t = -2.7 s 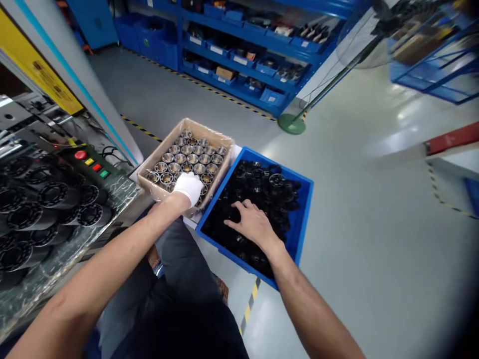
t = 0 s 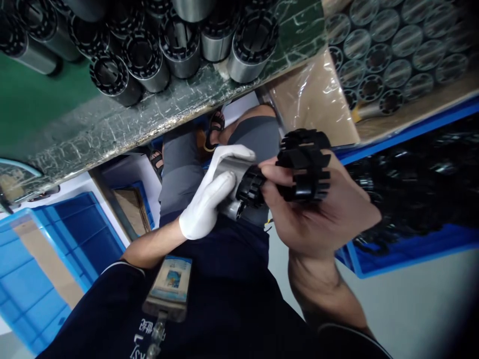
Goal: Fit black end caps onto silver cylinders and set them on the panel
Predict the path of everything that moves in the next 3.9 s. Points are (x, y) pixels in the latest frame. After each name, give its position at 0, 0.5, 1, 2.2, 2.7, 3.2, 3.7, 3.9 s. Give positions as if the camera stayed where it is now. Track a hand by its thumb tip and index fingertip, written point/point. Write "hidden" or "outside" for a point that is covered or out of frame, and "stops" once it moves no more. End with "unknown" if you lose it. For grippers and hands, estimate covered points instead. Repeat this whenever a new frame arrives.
pair of silver cylinders: (234, 191) (230, 182) (218, 167) (231, 177) (236, 186) stops
handful of black end caps: (299, 168) (301, 166) (268, 166) (265, 173) (291, 174) (263, 186) (252, 181) (245, 179)
left hand: (228, 172)/(252, 160) (259, 188)/(245, 160) (181, 127)/(223, 130) (203, 134)/(221, 123) (221, 150)/(247, 165) unknown
right hand: (260, 176)/(254, 171) (251, 189)/(249, 171) (226, 207)/(240, 182) (233, 220)/(252, 177) (287, 180)/(306, 161) (268, 175)/(263, 175) (265, 183)/(257, 171) (332, 180)/(325, 169)

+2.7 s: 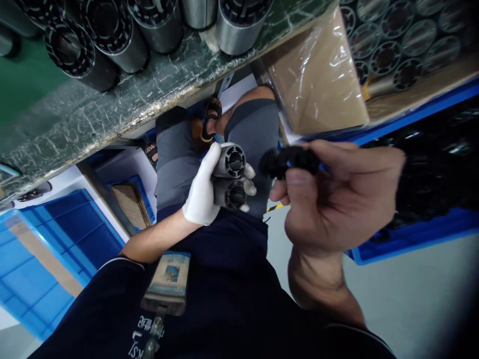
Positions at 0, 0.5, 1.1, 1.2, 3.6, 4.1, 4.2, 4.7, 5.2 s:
pair of silver cylinders: (231, 177) (230, 177) (229, 177) (231, 176) (90, 147) (28, 61) (21, 58) hidden hidden
handful of black end caps: (289, 163) (258, 177) (246, 172) (239, 170) (84, 145) (25, 58) (18, 55) hidden hidden
right hand: (285, 170)/(307, 146) (263, 164)/(257, 165) (261, 174)/(251, 161) (337, 168)/(329, 155) unknown

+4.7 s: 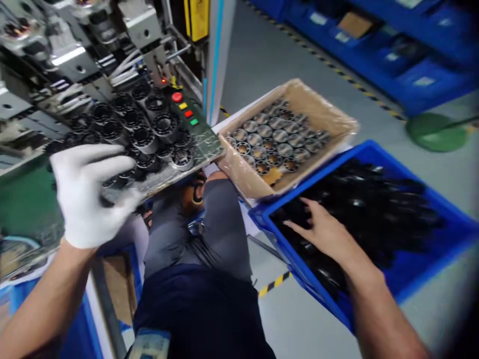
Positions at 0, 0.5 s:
left hand: (138, 189)/(135, 159) (267, 161)/(270, 162)
right hand: (284, 220)/(295, 205) (302, 220)/(308, 216)

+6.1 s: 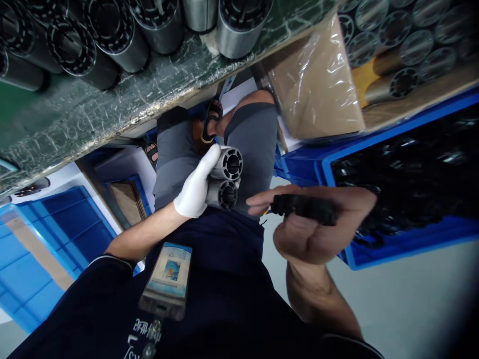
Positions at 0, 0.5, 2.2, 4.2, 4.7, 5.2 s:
pair of silver cylinders: (225, 178) (235, 193) (232, 172) (117, 214) (74, 117) (66, 96)
handful of black end caps: (301, 208) (280, 201) (238, 151) hidden (71, 109) (64, 90)
left hand: (221, 139)/(237, 156) (257, 168)/(254, 164) (215, 141)/(245, 158) (91, 206)/(114, 181) (94, 123)/(87, 107) (94, 110)/(86, 103)
right hand: (282, 200)/(253, 200) (260, 187)/(284, 186) (385, 201)/(417, 185) (42, 343)/outside (180, 226)/(168, 220) (166, 203)/(153, 197)

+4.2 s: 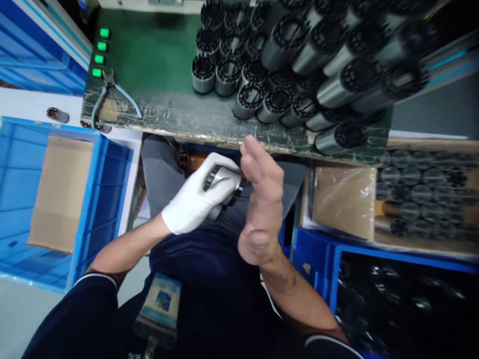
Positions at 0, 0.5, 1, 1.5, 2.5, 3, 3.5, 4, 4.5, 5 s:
blue-handled cutting pliers: (112, 93) (112, 93) (112, 93) (112, 93) (193, 118) hidden hidden hidden hidden hidden
pair of silver cylinders: (222, 189) (212, 114) (216, 101) (225, 61) stops
handful of black end caps: hidden (219, 110) (221, 99) (220, 69) hidden hidden hidden hidden hidden hidden
left hand: (238, 176)/(236, 169) (226, 126)/(220, 113) (228, 119)/(222, 111) (151, 59)/(143, 58) (157, 86)/(176, 116) (223, 122)/(227, 82) (224, 125)/(233, 95) (173, 104)/(167, 91) (175, 102)/(172, 97) (174, 102)/(172, 97)
right hand: (260, 232)/(243, 152) (219, 227)/(211, 216) (220, 204)/(209, 193) (201, 173)/(190, 164) (174, 132)/(202, 81) unknown

